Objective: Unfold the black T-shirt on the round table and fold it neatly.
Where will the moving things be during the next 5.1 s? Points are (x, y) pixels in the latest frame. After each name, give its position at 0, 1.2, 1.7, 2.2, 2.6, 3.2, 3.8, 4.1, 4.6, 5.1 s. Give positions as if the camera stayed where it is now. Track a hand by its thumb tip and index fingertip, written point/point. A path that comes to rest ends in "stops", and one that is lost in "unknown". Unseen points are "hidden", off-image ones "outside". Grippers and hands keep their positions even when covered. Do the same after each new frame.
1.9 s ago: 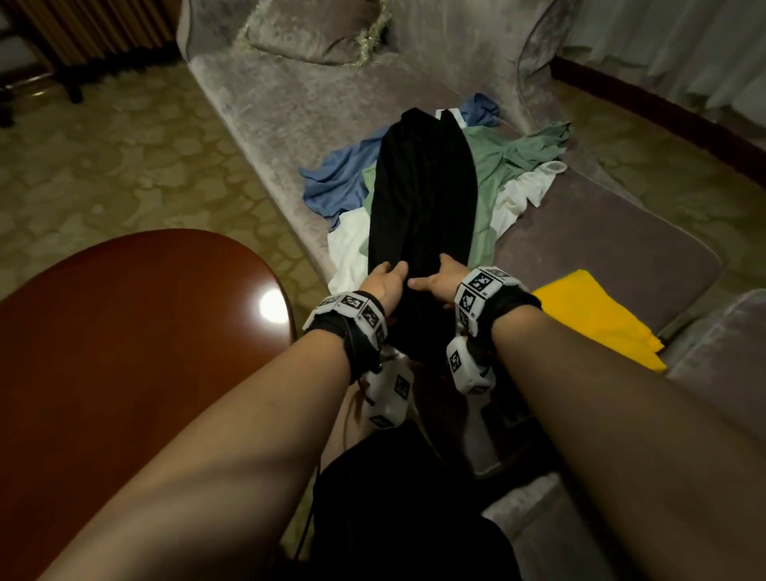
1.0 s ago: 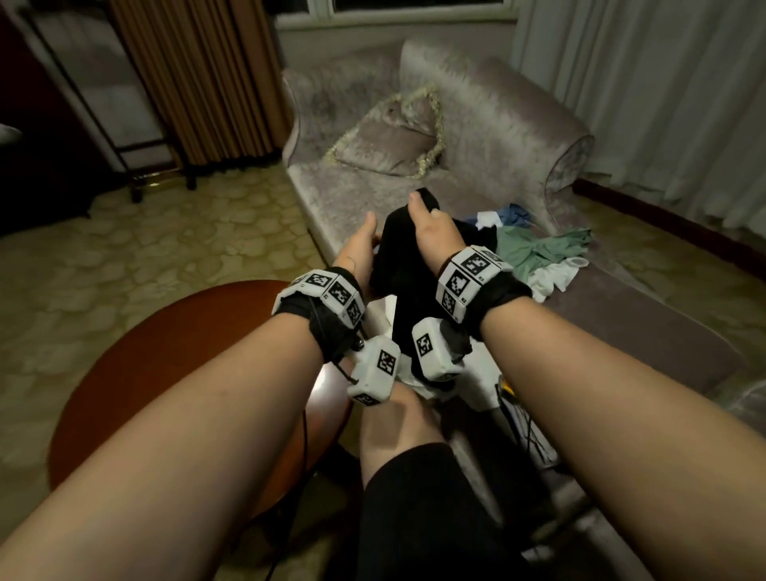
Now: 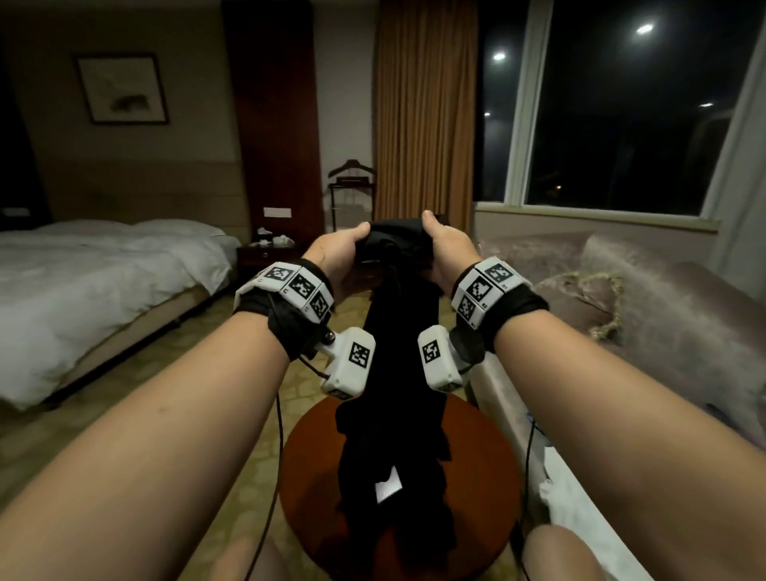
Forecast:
black T-shirt: (399, 383) (388, 422) (400, 412) (399, 406) (399, 390) (409, 387) (394, 389) (396, 406) (386, 390) (394, 356)
left hand: (370, 224)/(387, 240) (404, 344)/(394, 350) (379, 303)/(383, 292) (369, 293)/(382, 282) (387, 302)/(388, 296) (351, 230)/(356, 250) (318, 268)/(318, 289) (320, 294)/(317, 313) (318, 289)/(318, 305) (297, 222)/(301, 235)
right hand: (416, 209)/(410, 231) (413, 311)/(407, 319) (391, 337)/(396, 333) (403, 319)/(397, 322) (422, 291)/(433, 312) (428, 334)/(430, 333) (438, 307)/(432, 327) (442, 344)/(436, 346) (453, 301)/(459, 319) (501, 227)/(498, 244)

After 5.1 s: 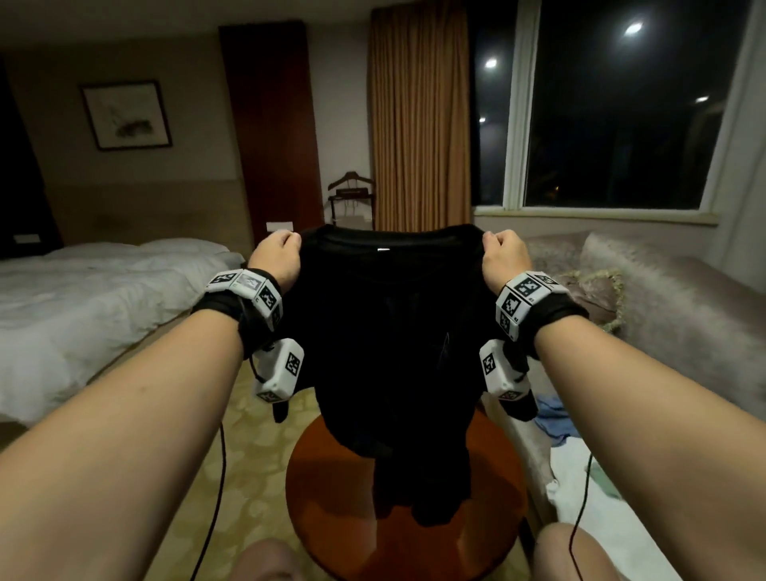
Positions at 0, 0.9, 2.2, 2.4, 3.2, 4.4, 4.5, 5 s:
black T-shirt: (393, 359) (423, 414) (415, 466) (405, 470) (403, 508) (403, 501) (401, 499) (400, 495)
left hand: (294, 235)/(299, 247) (277, 186)/(277, 210) (335, 331)/(331, 342) (339, 359)/(334, 368) (333, 414)/(329, 404) unknown
right hand: (491, 230)/(489, 246) (539, 170)/(537, 191) (477, 326)/(482, 335) (466, 353)/(471, 359) (419, 403)/(421, 389) (363, 458)/(374, 421) stops

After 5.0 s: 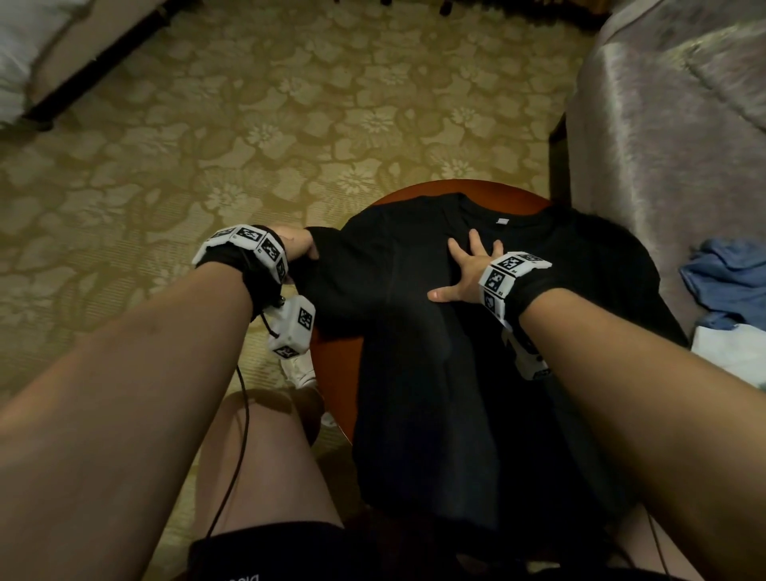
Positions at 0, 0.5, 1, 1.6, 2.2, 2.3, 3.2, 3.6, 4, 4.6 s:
black T-shirt: (476, 365) (474, 370) (471, 367) (469, 374) (483, 371) (485, 370) (498, 370) (499, 372) stops
left hand: (317, 250)/(311, 250) (331, 249)/(307, 220) (346, 234)/(335, 205) (427, 269)/(418, 238) (467, 304)/(423, 239) (493, 293)/(444, 235) (564, 336)/(545, 256) (558, 330)/(537, 251) (563, 325)/(536, 250) (577, 270)/(520, 252)
right hand: (427, 297)/(451, 238) (423, 294)/(450, 237) (450, 300)/(465, 267) (476, 305)/(483, 269) (637, 287)/(659, 276) (647, 286)/(666, 296) (707, 291)/(694, 297) (701, 285)/(691, 304) (710, 285)/(722, 284) (671, 283)/(654, 252)

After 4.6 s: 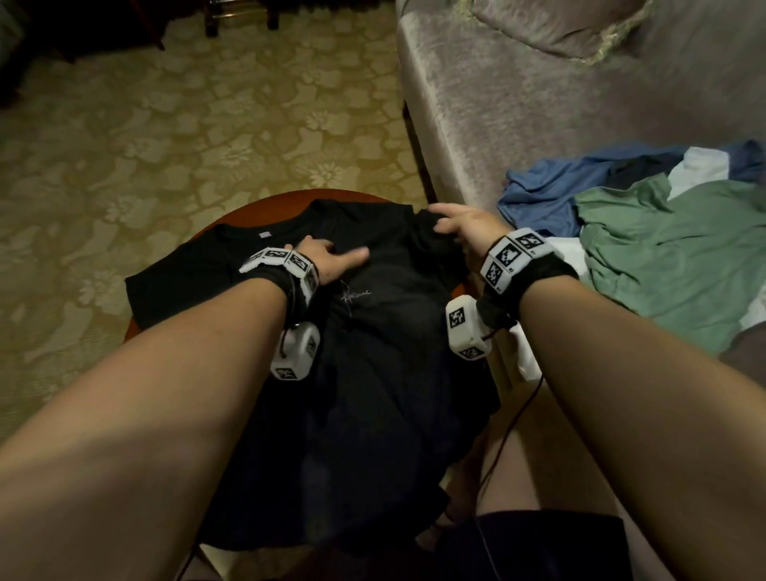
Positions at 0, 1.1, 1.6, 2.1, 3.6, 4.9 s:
left hand: (368, 250)/(331, 248) (378, 203)/(383, 210) (407, 314)/(359, 256) (377, 327)/(334, 251) (286, 312)/(230, 269) unknown
right hand: (440, 234)/(426, 209) (463, 238)/(473, 252) (472, 272)/(488, 265) (492, 248)/(490, 254) (396, 267)/(391, 258) unknown

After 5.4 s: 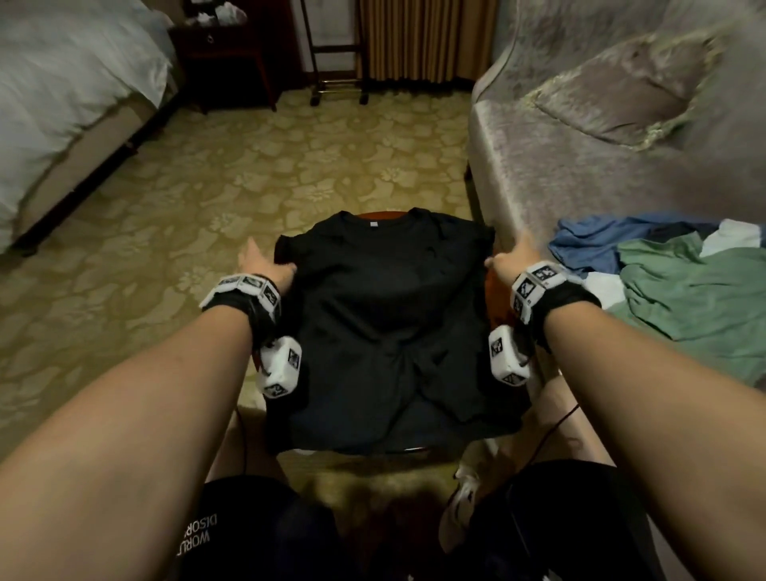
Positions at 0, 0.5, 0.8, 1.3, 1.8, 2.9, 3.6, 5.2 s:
black T-shirt: (389, 335) (386, 310) (383, 298) (375, 297) (388, 308) (398, 332) (420, 344) (412, 385)
left hand: (292, 264)/(254, 242) (288, 286)/(282, 279) (336, 320)/(326, 317) (343, 355)/(336, 351) (293, 294)/(295, 301) (250, 265)/(249, 295) (136, 227)/(128, 249) (150, 260)/(157, 256)
right hand: (492, 257)/(508, 238) (476, 283)/(482, 267) (438, 304)/(450, 304) (450, 300)/(447, 297) (491, 275)/(491, 280) (518, 272)/(552, 298) (539, 325)/(585, 313) (686, 261)/(664, 238)

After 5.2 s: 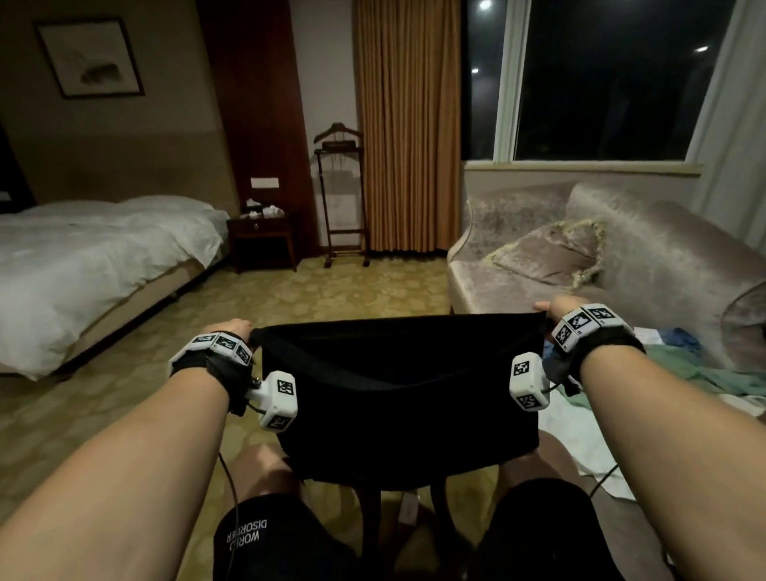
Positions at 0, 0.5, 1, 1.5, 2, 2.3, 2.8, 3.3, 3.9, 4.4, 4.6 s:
black T-shirt: (405, 401) (401, 401) (398, 401) (396, 403) (394, 397) (393, 393) (390, 389) (388, 389) (378, 389) (386, 386) (401, 382)

